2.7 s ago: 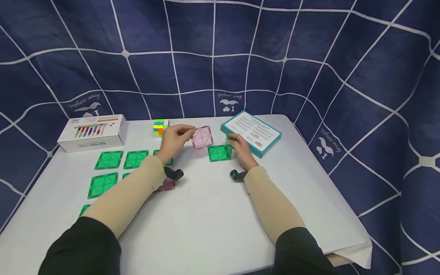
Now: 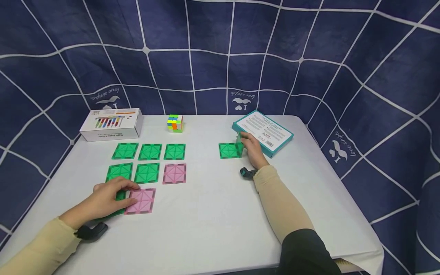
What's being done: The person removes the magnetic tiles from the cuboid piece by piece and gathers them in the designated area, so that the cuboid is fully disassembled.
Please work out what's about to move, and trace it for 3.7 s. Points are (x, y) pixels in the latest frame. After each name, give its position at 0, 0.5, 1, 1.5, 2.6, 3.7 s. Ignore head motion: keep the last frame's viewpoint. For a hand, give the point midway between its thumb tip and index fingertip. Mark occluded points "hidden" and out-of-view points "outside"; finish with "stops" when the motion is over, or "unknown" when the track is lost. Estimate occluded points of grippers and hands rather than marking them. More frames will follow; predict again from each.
green square magnetic tile: (230, 150) (230, 150) (229, 151) (229, 151) (176, 194) (167, 200)
green square magnetic tile: (239, 145) (239, 145) (240, 146) (241, 147) (234, 150) (173, 228)
left hand: (133, 197) (178, 165) (221, 152) (223, 150) (168, 184) (160, 186)
right hand: (239, 135) (239, 135) (239, 137) (240, 135) (239, 142) (176, 217)

